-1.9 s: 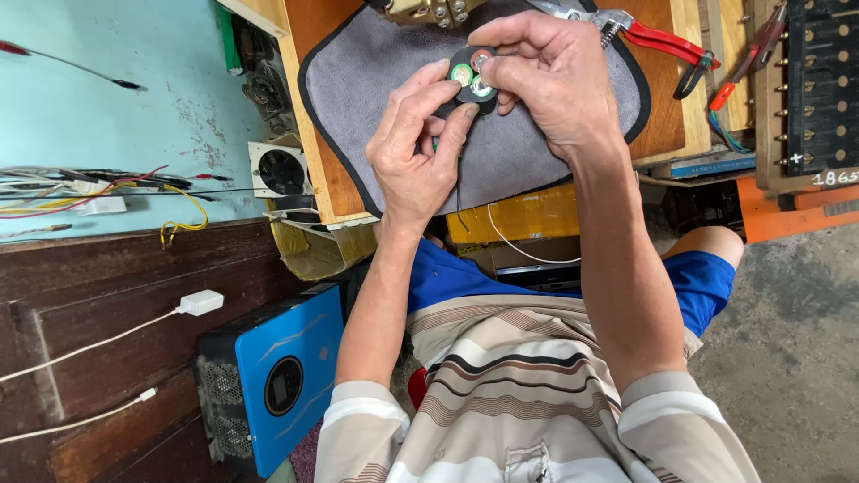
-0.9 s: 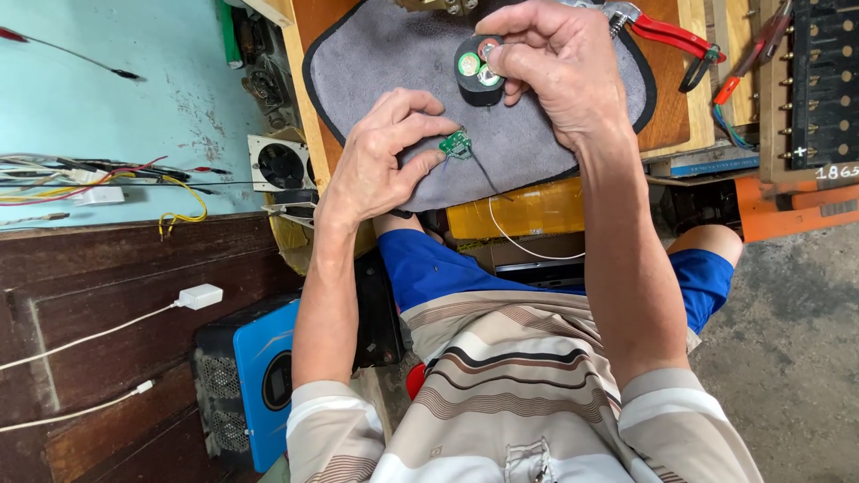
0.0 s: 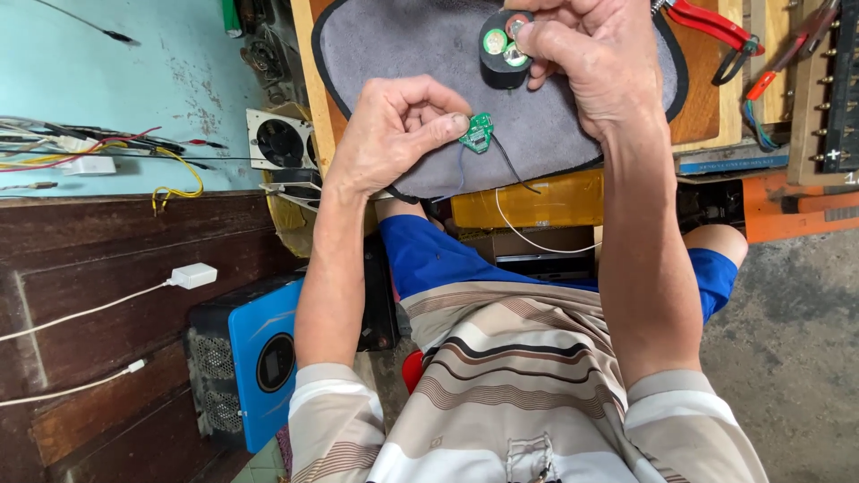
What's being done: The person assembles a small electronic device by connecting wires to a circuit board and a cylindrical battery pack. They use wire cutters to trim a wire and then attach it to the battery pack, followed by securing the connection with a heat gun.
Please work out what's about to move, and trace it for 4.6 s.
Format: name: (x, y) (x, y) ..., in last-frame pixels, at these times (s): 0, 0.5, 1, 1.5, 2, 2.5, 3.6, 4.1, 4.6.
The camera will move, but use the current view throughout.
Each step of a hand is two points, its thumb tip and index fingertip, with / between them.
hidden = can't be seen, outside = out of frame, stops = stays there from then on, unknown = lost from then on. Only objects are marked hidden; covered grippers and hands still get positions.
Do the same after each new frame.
three-cell battery pack in black sleeve: (506, 51) (508, 51) (520, 34) (633, 18) (610, 33) (551, 46) (524, 48) stops
small green circuit board with wires: (476, 131) (481, 123) (481, 117) (561, 94) (554, 107) (517, 127) (494, 124) stops
small L-shaped nickel strip: (515, 48) (515, 49) hidden hidden hidden (561, 38) (530, 46) stops
left hand: (469, 122)/(472, 116) (459, 117)/(467, 104) (485, 134)/(483, 95) (558, 107)/(560, 71) (543, 123)/(561, 75) (502, 143)/(534, 97) (479, 133)/(508, 101) (476, 138)/(494, 101) (541, 86)/(536, 7)
right hand: (523, 35)/(516, 18) (522, 33)/(516, 15) (536, 19)/(547, 12) (681, 17)/(674, 2) (647, 19)/(660, 8) (574, 22)/(587, 27) (537, 28)/(536, 14) (523, 28)/(538, 7) (549, 33)/(546, 8)

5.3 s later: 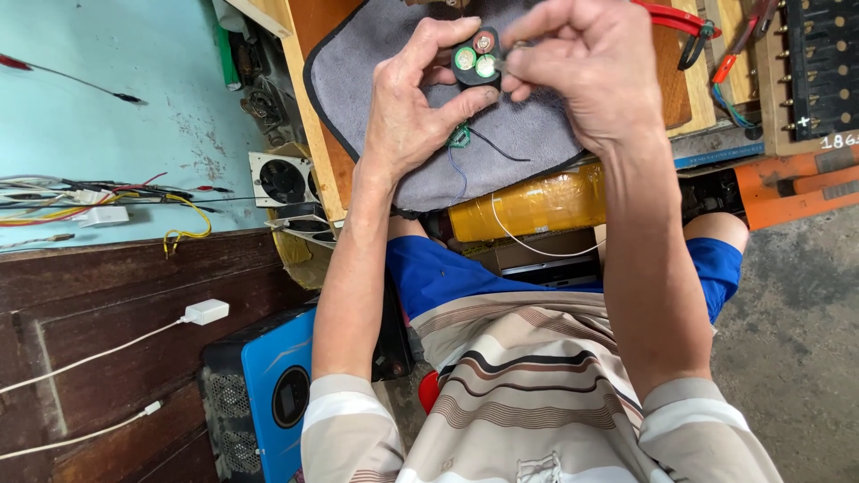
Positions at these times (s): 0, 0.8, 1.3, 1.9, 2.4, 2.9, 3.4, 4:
three-cell battery pack in black sleeve: (476, 62) (484, 82) (453, 79) (492, 57) (501, 72) stops
small L-shaped nickel strip: (501, 63) (570, 64) stops
left hand: (499, 92)/(478, 24) (484, 75)/(492, 53) (430, 89)/(432, 49) (467, 59)/(473, 29) (479, 101)/(505, 25) (504, 99)/(500, 35) (496, 92)/(496, 29) (487, 84)/(507, 39)
right hand: (502, 61)/(504, 36) (480, 109)/(502, 54) (474, 90)/(472, 34) (509, 66)/(518, 16) (514, 80)/(544, 7) (521, 69)/(520, 35) (512, 79)/(513, 46) (521, 82)/(521, 53)

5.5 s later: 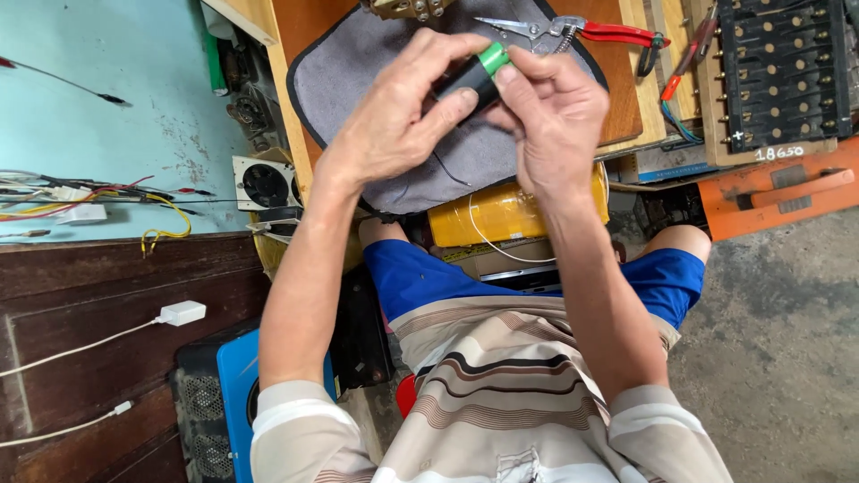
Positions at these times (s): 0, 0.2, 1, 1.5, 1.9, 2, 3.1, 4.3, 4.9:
small green circuit board with wires: hidden hidden hidden hidden hidden hidden (446, 141) (460, 132) (463, 132)
left hand: (472, 94)/(486, 42) (480, 98)/(464, 61) (477, 108)/(482, 53) (478, 101)/(467, 36) (456, 105)/(440, 34) (440, 111)/(423, 44) (430, 136)/(434, 131) (439, 147)/(447, 122) (445, 140)/(448, 122)
right hand: (504, 73)/(509, 55) (502, 88)/(496, 67) (501, 158)/(496, 122) (515, 113)/(507, 105) (492, 142)/(489, 135) (492, 142)/(492, 137) (468, 183)/(476, 184) (485, 170)/(489, 177) (492, 168)/(493, 175)

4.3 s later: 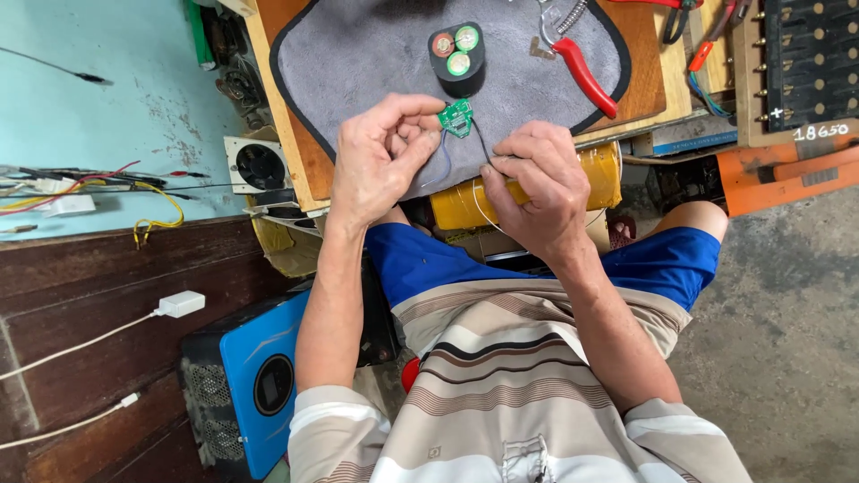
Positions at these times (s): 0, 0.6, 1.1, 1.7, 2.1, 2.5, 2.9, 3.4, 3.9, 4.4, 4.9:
left hand: (435, 135)/(442, 107) (441, 127)/(444, 107) (441, 122)/(447, 111) (447, 148)/(458, 132) (451, 146)/(459, 136) (443, 128)/(452, 121) (443, 124)/(447, 117) (418, 129)/(427, 135) (427, 111)/(439, 112) stops
right hand: (484, 161)/(489, 168) (493, 157)/(494, 165) (481, 151)/(497, 127) (477, 135)/(478, 127) (477, 134)/(478, 129) (477, 134)/(478, 130) (475, 126)/(480, 133) stops

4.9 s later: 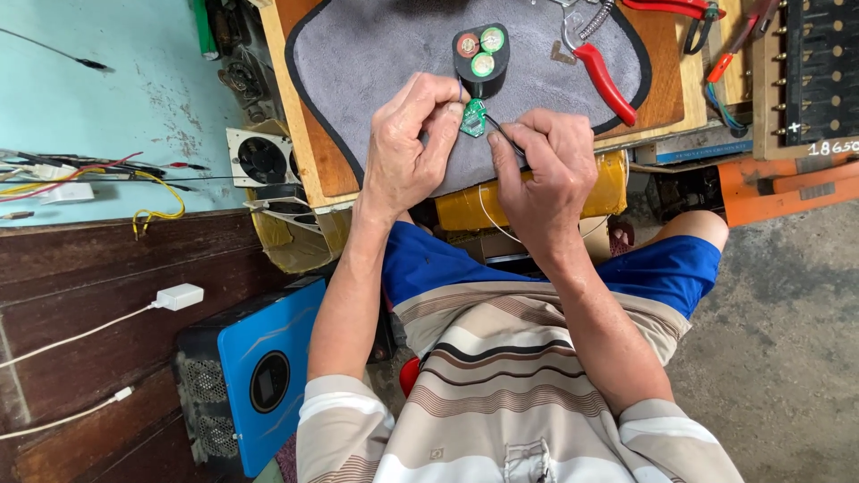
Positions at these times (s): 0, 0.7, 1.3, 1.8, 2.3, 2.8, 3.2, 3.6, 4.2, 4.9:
small L-shaped nickel strip: (561, 55) (561, 55) (561, 55) (555, 42) (486, 41) (468, 43) (479, 30) (474, 40) (479, 45) (475, 50)
left hand: (453, 103)/(464, 108) (459, 110)/(468, 115) (450, 113)/(465, 113) (427, 108)/(449, 105) (439, 54)/(441, 36) (447, 40)/(450, 22) (449, 50)/(452, 28) (464, 47)/(472, 32) stops
right hand: (496, 127)/(503, 131) (495, 132)/(503, 138) (614, 45)/(618, 41) (562, 35)/(562, 29) (496, 21)/(475, 9) (476, 28)/(471, 22) (486, 21)/outside (480, 29)/(485, 27) (494, 21)/(491, 8) (489, 31)/(487, 19)

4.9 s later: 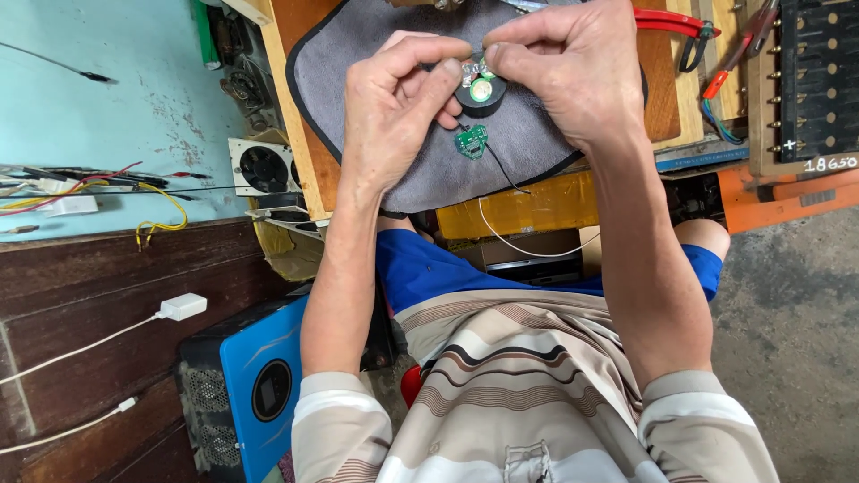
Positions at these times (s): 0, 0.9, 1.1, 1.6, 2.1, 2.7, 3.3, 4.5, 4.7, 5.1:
left hand: (457, 66)/(471, 51) (450, 81)/(462, 68) (451, 81)/(458, 67) (449, 79)/(465, 62) (455, 74)/(464, 59) (456, 77)/(465, 69) (443, 81)/(451, 63) (464, 85)/(468, 68) stops
right hand: (487, 51)/(485, 40) (487, 50)/(478, 43) (488, 50)/(477, 43) (486, 52)/(478, 46) (487, 50)/(480, 42) (488, 51)/(478, 45) (486, 52)/(482, 45) (500, 65)/(482, 59) stops

